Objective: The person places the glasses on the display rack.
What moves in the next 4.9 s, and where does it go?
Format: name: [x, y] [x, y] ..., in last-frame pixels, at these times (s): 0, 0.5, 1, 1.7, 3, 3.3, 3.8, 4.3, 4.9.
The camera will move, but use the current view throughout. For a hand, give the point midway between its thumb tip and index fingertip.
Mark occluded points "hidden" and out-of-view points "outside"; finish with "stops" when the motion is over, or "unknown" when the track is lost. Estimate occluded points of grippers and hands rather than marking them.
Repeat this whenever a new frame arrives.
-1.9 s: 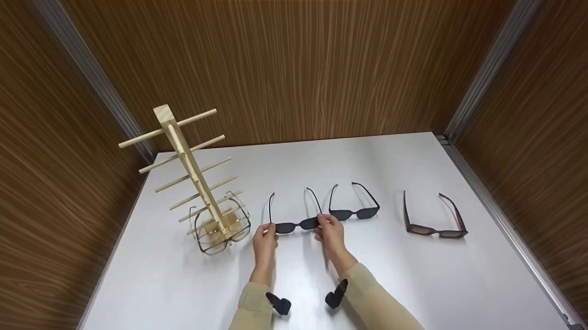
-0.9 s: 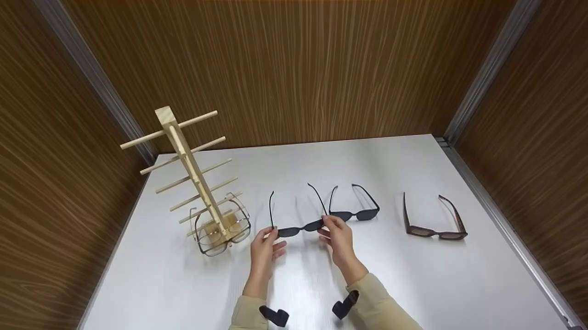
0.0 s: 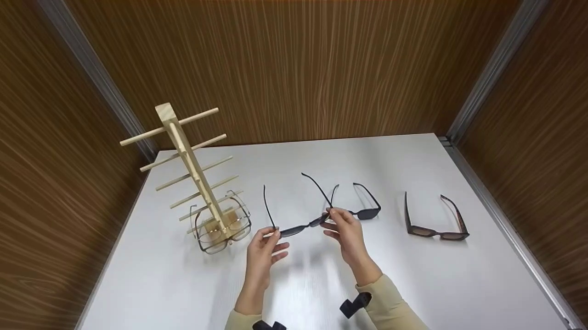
black sunglasses with thin arms: [306, 225] [297, 223] [280, 223] [256, 224] [218, 215] stops
left hand: [283, 228] [273, 229] [256, 232] [229, 234] [187, 221] [185, 219] [185, 220] [185, 223] [189, 229]
right hand: [333, 209] [325, 203] [307, 200] [281, 198] [249, 194] [246, 194] [247, 196] [247, 197] [256, 200]

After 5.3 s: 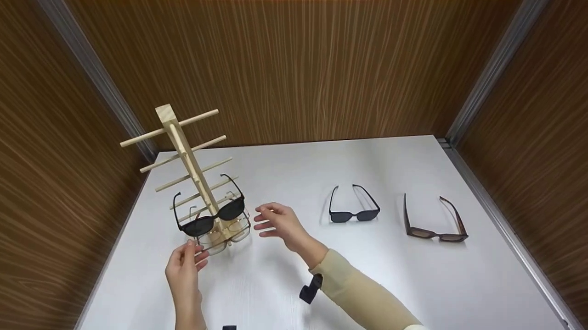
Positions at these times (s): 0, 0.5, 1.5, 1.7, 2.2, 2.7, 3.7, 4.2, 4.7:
left hand: [199, 237] [217, 242] [260, 243] [268, 243] [286, 241] [302, 237] [319, 228] [326, 219] [333, 212]
right hand: [263, 208] [271, 213] [298, 223] [305, 225] [327, 229] [349, 228] [393, 225] [398, 217] [391, 210]

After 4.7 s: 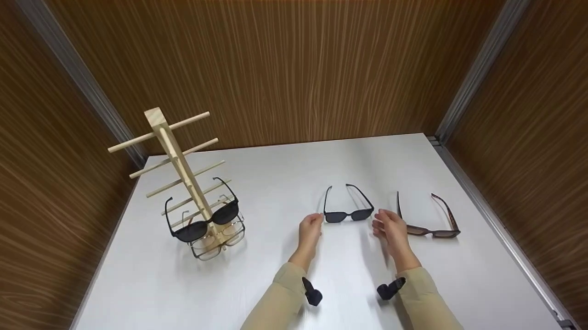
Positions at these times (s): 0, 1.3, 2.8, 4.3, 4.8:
black thick-framed sunglasses: [348, 215] [348, 216] [337, 224] [322, 223] [316, 223]
left hand: [327, 212] [331, 210] [317, 216] [299, 218] [292, 219]
right hand: [385, 208] [375, 208] [366, 217] [353, 212] [347, 211]

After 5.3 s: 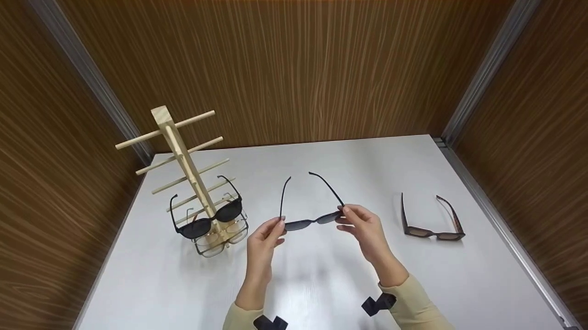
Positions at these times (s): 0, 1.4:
black thick-framed sunglasses: [313, 221] [281, 213]
left hand: [288, 219] [250, 219]
right hand: [345, 207] [311, 192]

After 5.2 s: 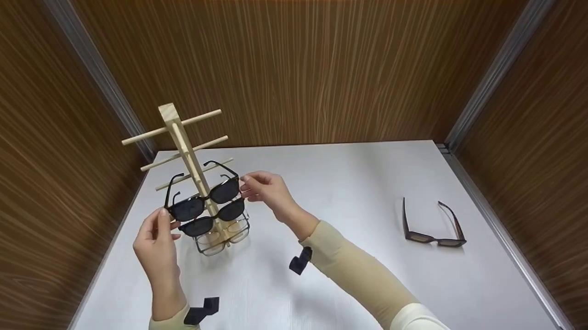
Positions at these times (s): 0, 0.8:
left hand: [172, 207] [178, 220]
right hand: [248, 177] [267, 190]

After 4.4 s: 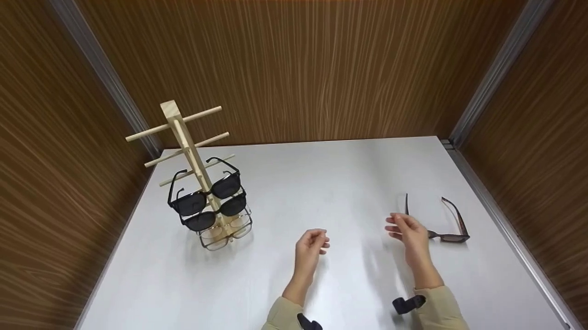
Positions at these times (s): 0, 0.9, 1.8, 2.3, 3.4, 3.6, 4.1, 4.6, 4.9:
left hand: [330, 231] [358, 231] [386, 230] [401, 226] [416, 220] [417, 221] [420, 221] [418, 222] [414, 223]
right hand: [397, 213] [473, 219] [489, 233] [483, 232] [476, 231] [475, 231] [470, 231] [467, 232] [461, 230]

